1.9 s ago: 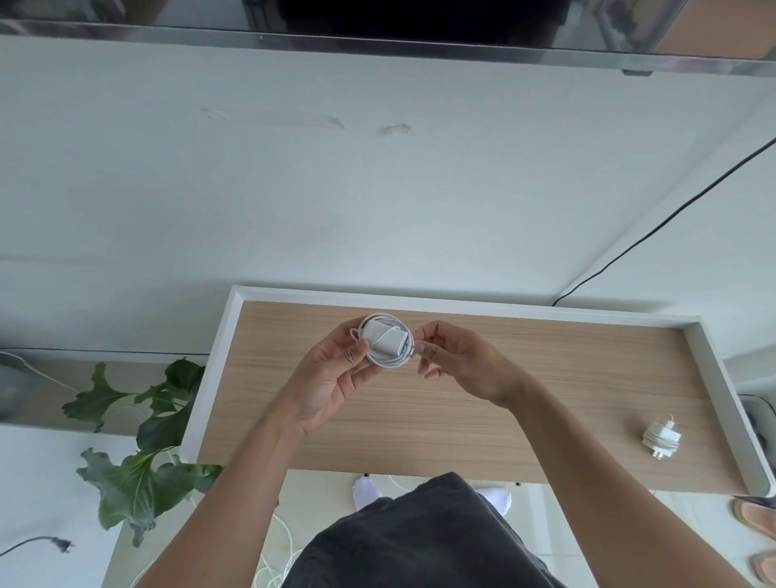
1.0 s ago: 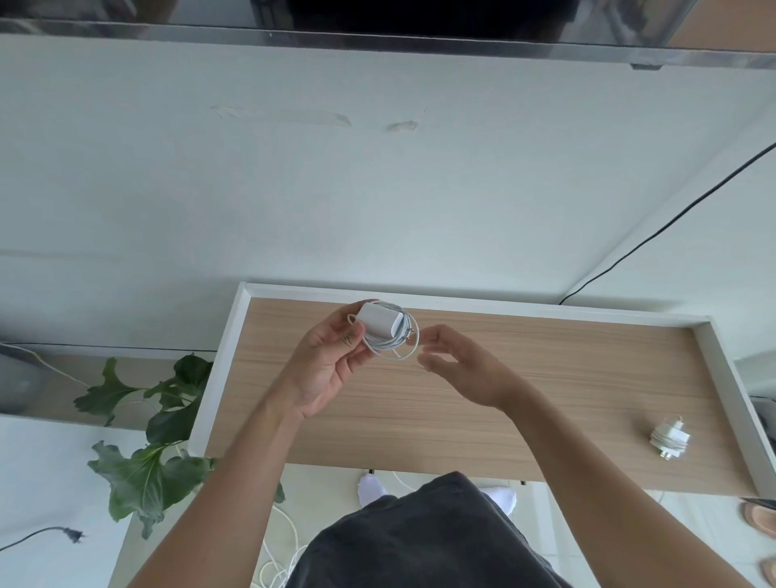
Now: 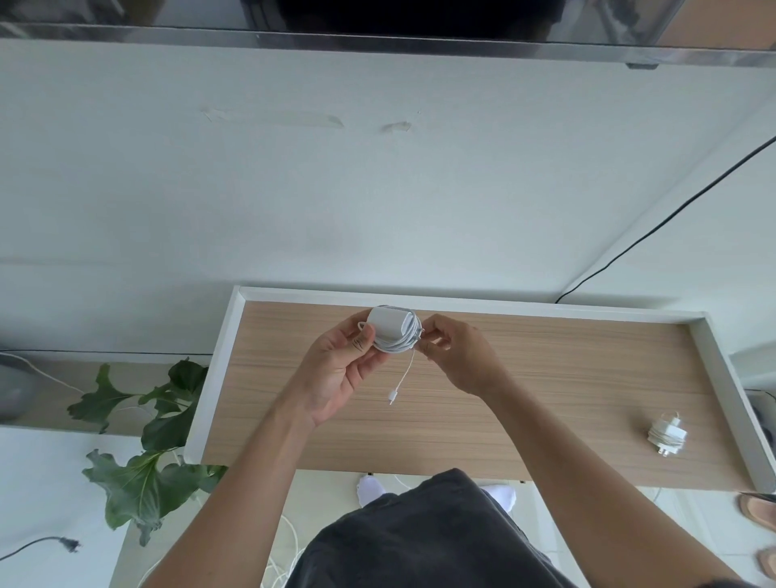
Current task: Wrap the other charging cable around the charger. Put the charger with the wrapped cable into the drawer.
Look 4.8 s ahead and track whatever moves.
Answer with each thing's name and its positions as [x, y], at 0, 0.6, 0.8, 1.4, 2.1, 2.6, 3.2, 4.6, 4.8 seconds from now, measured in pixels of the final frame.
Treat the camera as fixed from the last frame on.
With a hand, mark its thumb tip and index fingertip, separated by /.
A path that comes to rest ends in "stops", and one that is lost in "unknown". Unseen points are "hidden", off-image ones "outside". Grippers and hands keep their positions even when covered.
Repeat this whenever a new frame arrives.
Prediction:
white charger with wrapped cable and loose end: [392, 327] [414, 340] [440, 355] [528, 390] [537, 393] [531, 394] stops
white charger with tightly wrapped cable: [667, 435] [667, 435] [667, 435] [667, 435] [666, 432] [606, 417] [555, 400] stops
left hand: [372, 329]/[385, 316] [401, 339]/[405, 322] [433, 351]/[434, 335] [538, 379]/[528, 371] [553, 399]/[540, 385] [543, 392]/[529, 385] [544, 388]/[523, 376] [423, 454]/[434, 453] [415, 477]/[424, 480]
right hand: [414, 343]/[417, 340] [445, 330]/[430, 332] [461, 344]/[454, 345] [573, 394]/[566, 389] [655, 440]/[663, 416] [607, 432]/[605, 405] [562, 420]/[550, 382] [560, 497]/[561, 492] [558, 503]/[564, 492]

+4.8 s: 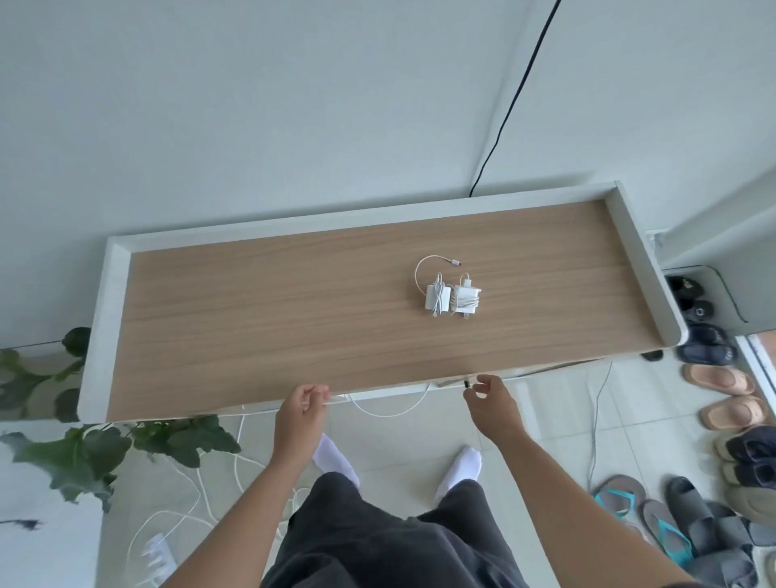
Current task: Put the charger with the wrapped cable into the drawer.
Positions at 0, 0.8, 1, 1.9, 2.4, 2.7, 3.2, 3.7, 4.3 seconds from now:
white drawer with wooden front: hidden [390, 392] [390, 392] [390, 402] [396, 417] [396, 427] [398, 435] stops
left hand: [318, 393]/[328, 394] [308, 419]/[308, 402] [304, 424]/[305, 401] [331, 429]/[335, 412] [365, 468]/[363, 456] [372, 490]/[373, 485] [368, 427]/[375, 426] [409, 331]/[400, 310] [453, 315]/[442, 277]
right hand: [468, 392]/[478, 382] [473, 391]/[484, 378] [474, 394]/[483, 378] [445, 414]/[447, 394] [446, 444]/[444, 445] [452, 465]/[453, 471] [461, 427]/[460, 429] [464, 339]/[482, 314] [460, 316]/[467, 276]

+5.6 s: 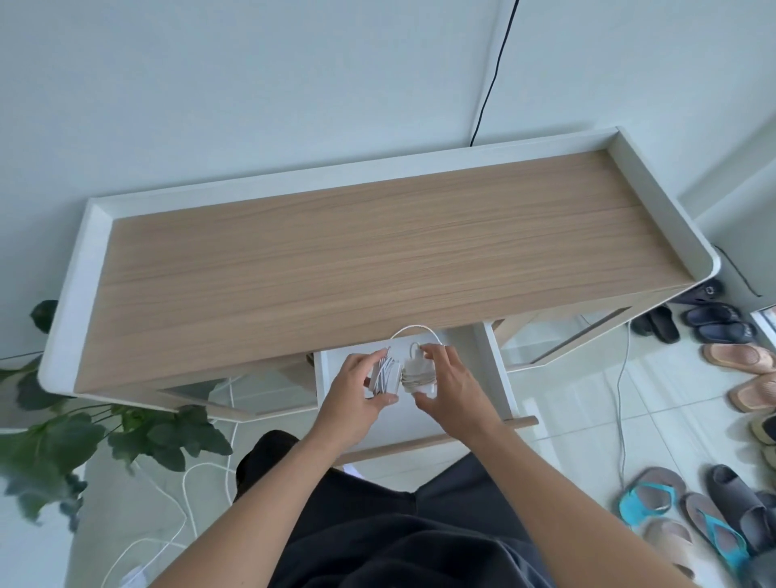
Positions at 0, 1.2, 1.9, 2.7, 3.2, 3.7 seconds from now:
white charger with wrapped cable and loose end: [387, 376] [370, 358] [349, 378] [349, 378] hidden hidden
white charger with tightly wrapped cable: [418, 373] [395, 353] [378, 373] [378, 373] hidden hidden
white drawer with wooden front: [410, 410] [410, 410] [404, 400] [386, 374] [378, 351] hidden
left hand: [397, 394]/[386, 349] [387, 384]/[371, 343] [391, 448]/[357, 354] [360, 397]/[336, 335] [343, 324]/[331, 294] [351, 292]/[331, 261]
right hand: [417, 394]/[422, 353] [403, 386]/[407, 343] [415, 447]/[423, 349] [408, 388]/[410, 318] [403, 334]/[415, 291] [389, 285]/[405, 251]

